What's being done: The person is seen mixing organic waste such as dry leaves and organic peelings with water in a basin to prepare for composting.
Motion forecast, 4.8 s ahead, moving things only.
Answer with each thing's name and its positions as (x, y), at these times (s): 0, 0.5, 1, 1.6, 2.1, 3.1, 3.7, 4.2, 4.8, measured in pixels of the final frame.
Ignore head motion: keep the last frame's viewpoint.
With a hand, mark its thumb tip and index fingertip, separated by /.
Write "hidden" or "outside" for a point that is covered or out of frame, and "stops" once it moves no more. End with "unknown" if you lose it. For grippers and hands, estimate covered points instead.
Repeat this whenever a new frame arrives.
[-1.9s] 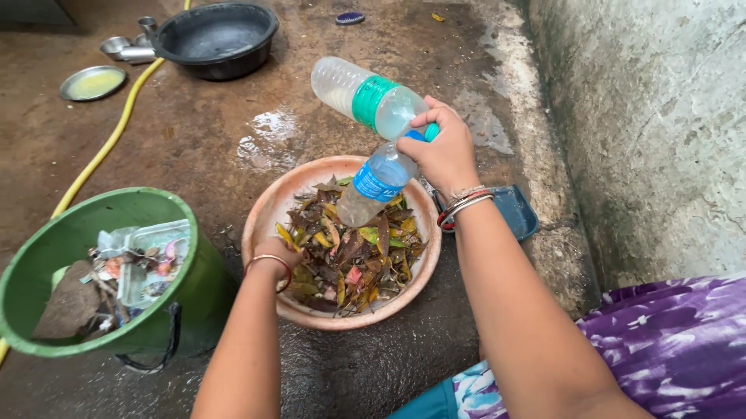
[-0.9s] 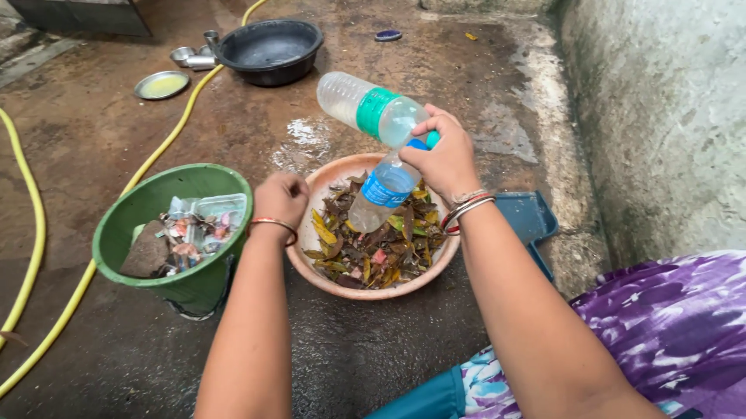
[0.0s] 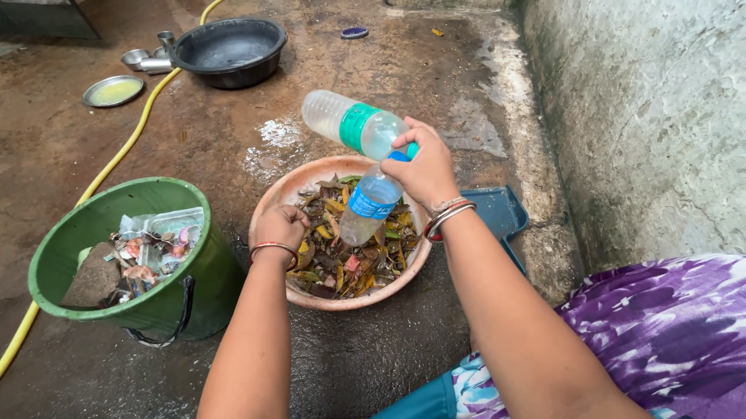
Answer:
large plastic bottle with green label: (357, 126) (366, 124) (398, 105) (383, 110) (383, 117) (383, 118) (392, 117) (403, 116) (397, 121)
small plastic bottle with blue label: (372, 203) (378, 199) (401, 178) (390, 180) (390, 187) (390, 188) (396, 186) (407, 183) (407, 191)
pile of dry leaves and peelings: (350, 242) (352, 241) (345, 228) (344, 234) (341, 235) (343, 232) (340, 227) (339, 229) (344, 226)
left hand: (299, 224)/(306, 226) (299, 231)/(308, 232) (381, 241)/(368, 222) (332, 268)/(326, 266) (307, 254)/(321, 246) (322, 254)/(334, 231) (340, 269)/(339, 261) (356, 259)/(359, 262) (371, 267)/(378, 267)
right hand: (387, 164)/(399, 147) (394, 162)/(406, 146) (421, 148)/(435, 132) (409, 149)/(420, 134) (410, 156)/(421, 141) (408, 154)/(420, 140) (415, 152)/(427, 139) (426, 151)/(438, 138) (422, 157)/(434, 143)

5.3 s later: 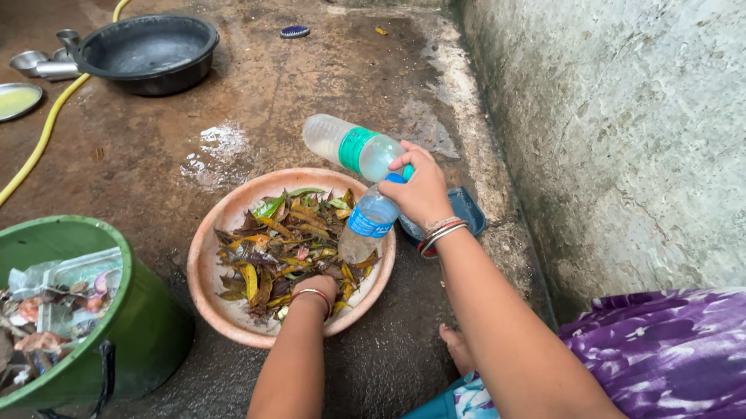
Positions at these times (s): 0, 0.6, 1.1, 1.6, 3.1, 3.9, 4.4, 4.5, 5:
large plastic bottle with green label: (356, 148) (311, 147) (236, 166) (285, 143) (331, 124) (315, 125) (348, 117) (353, 115) (355, 116)
small plastic bottle with blue label: (371, 221) (329, 224) (273, 248) (305, 222) (340, 195) (324, 199) (350, 187) stops
pile of dry leaves and peelings: (294, 253) (294, 268) (281, 278) (281, 278) (285, 261) (286, 258) (283, 256) (284, 254) (290, 254)
left hand: (326, 287)/(326, 289) (254, 243)/(269, 229) (2, 290)/outside (121, 214)/(118, 210) (244, 252)/(234, 254) (256, 270)/(249, 276) (274, 229)/(283, 224) (299, 226)/(303, 215) (280, 275)/(266, 256)
right hand: (384, 184)/(395, 169) (343, 183)/(355, 166) (285, 204)/(294, 182) (320, 182)/(331, 165) (359, 164)/(369, 148) (345, 165)/(356, 151) (372, 157)/(385, 143) (377, 158)/(391, 143) (377, 156)/(391, 142)

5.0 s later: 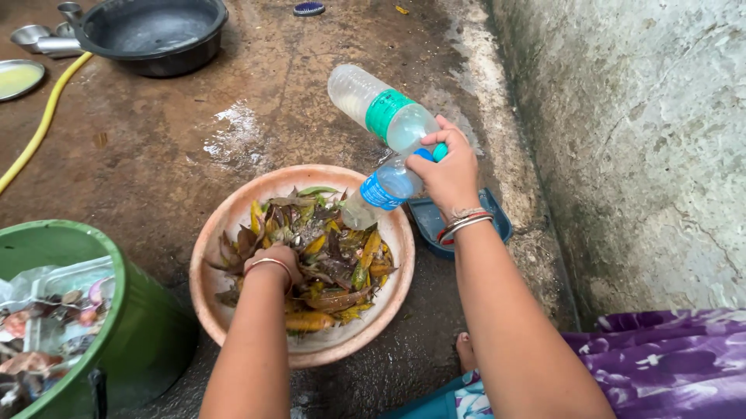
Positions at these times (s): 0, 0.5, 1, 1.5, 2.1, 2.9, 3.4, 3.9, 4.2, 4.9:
large plastic bottle with green label: (387, 113) (399, 110) (413, 99) (403, 100) (409, 92) (348, 99) (337, 102) (355, 112) (359, 104) (378, 97)
small plastic bottle with blue label: (382, 192) (393, 189) (404, 177) (395, 181) (395, 173) (342, 194) (334, 195) (353, 194) (355, 190) (369, 180)
pile of dry leaves and peelings: (309, 262) (316, 264) (298, 259) (307, 261) (301, 257) (300, 281) (301, 265) (299, 262) (299, 262) (305, 258)
left hand: (297, 279)/(282, 258) (295, 226)/(301, 216) (355, 286)/(371, 253) (282, 264)/(282, 250) (351, 288)/(343, 280) (19, 249)/(19, 249) (281, 281)/(243, 282) (306, 266)/(273, 242) (346, 272)/(340, 248) (248, 225)/(224, 229)
right hand: (409, 159)/(425, 144) (420, 157)/(436, 142) (433, 149)/(449, 133) (424, 150)/(441, 134) (427, 145)/(446, 129) (375, 157)/(392, 139) (366, 160)/(384, 142) (381, 165)/(396, 147) (383, 157)/(400, 140) (404, 155)/(420, 137)

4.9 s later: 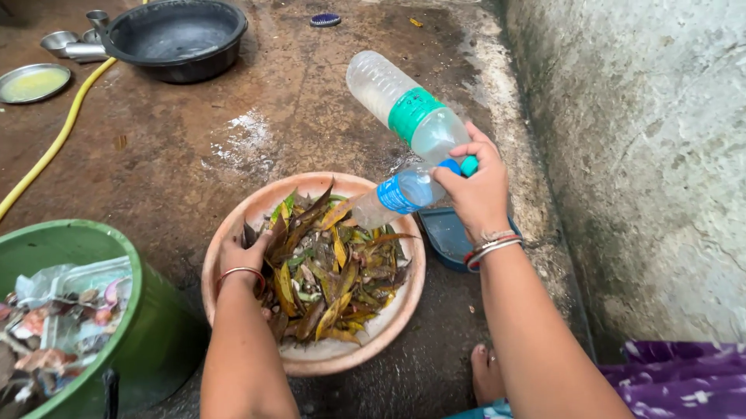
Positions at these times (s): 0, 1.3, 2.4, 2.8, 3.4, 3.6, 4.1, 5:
large plastic bottle with green label: (413, 113) (405, 102) (386, 115) (380, 122) (375, 127) (355, 136) (352, 137) (390, 115)
small plastic bottle with blue label: (399, 194) (387, 192) (377, 197) (375, 198) (369, 213) (356, 227) (354, 226) (394, 193)
pile of dry leaves and peelings: (326, 270) (336, 281) (344, 282) (342, 282) (338, 298) (338, 305) (338, 305) (338, 278)
left hand: (271, 234)/(245, 237) (367, 296)/(370, 291) (300, 242)/(295, 242) (300, 265)/(292, 264) (281, 259)/(282, 257) (259, 267)/(258, 263) (104, 252)/(95, 245) (332, 277)/(318, 247)
right hand: (436, 171)/(453, 154) (426, 165)/(446, 148) (411, 171)/(428, 154) (405, 177)/(421, 161) (401, 186)/(418, 168) (387, 196)/(403, 177) (379, 194)/(394, 176) (407, 177)/(419, 162)

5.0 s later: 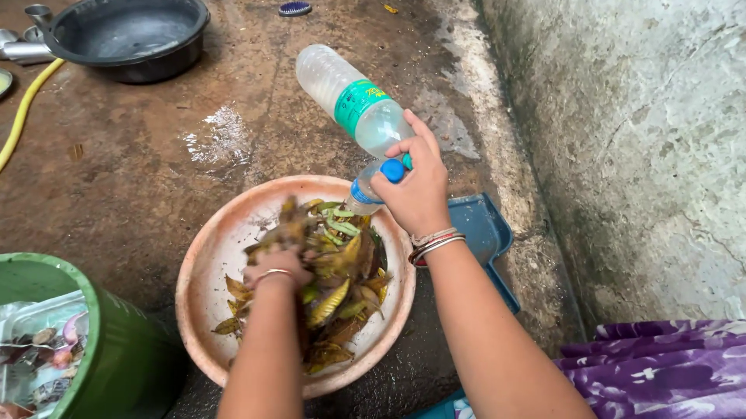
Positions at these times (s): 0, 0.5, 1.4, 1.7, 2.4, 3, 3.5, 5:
large plastic bottle with green label: (359, 106) (352, 105) (396, 95) (402, 91) (366, 104) (371, 98) (325, 115) (391, 106)
small plastic bottle with blue label: (368, 190) (359, 193) (395, 178) (399, 175) (373, 198) (350, 181) (290, 188) (342, 186)
pile of dry leaves and peelings: (317, 279) (312, 283) (300, 273) (292, 277) (316, 283) (290, 275) (292, 287) (306, 278)
left hand: (312, 278)/(297, 246) (285, 252)/(247, 225) (387, 287)/(373, 220) (356, 242)/(359, 234) (290, 267)/(241, 235) (350, 321)/(365, 283) (298, 287)/(313, 271) (325, 286)/(267, 251)
right hand: (382, 172)/(393, 156) (374, 173)/(389, 158) (418, 162)/(432, 147) (422, 159)/(436, 145) (392, 175)/(409, 156) (388, 165)/(405, 153) (336, 177)/(354, 167) (388, 170)/(407, 160)

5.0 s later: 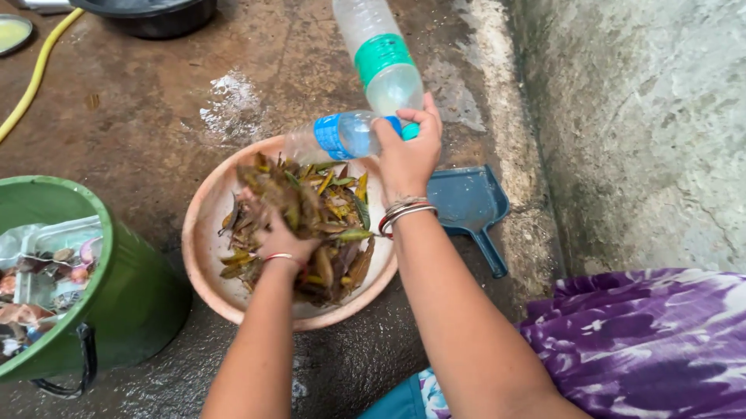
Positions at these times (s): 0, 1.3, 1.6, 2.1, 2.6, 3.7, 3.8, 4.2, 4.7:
large plastic bottle with green label: (382, 58) (402, 56) (406, 57) (377, 59) (372, 61) (321, 76) (324, 77) (350, 72) (357, 69)
small plastic bottle with blue label: (335, 136) (359, 129) (361, 131) (342, 138) (340, 148) (292, 166) (295, 166) (317, 158) (323, 153)
pile of dry leaves and peelings: (301, 227) (314, 226) (309, 233) (313, 227) (312, 229) (296, 258) (296, 258) (302, 246) (303, 242)
left hand: (321, 241)/(267, 207) (334, 201)/(319, 187) (262, 243)/(242, 245) (253, 251)/(256, 247) (271, 249)/(268, 243) (36, 217)/(31, 214) (101, 196)/(99, 188) (283, 271)/(268, 260) (266, 255)/(267, 241)
right hand: (378, 122)/(397, 114) (404, 113)/(424, 105) (408, 116)/(428, 108) (388, 122)/(406, 111) (384, 130)/(402, 119) (340, 142)/(360, 129) (342, 143)/(361, 132) (360, 138)/(379, 127) (367, 132)/(385, 122)

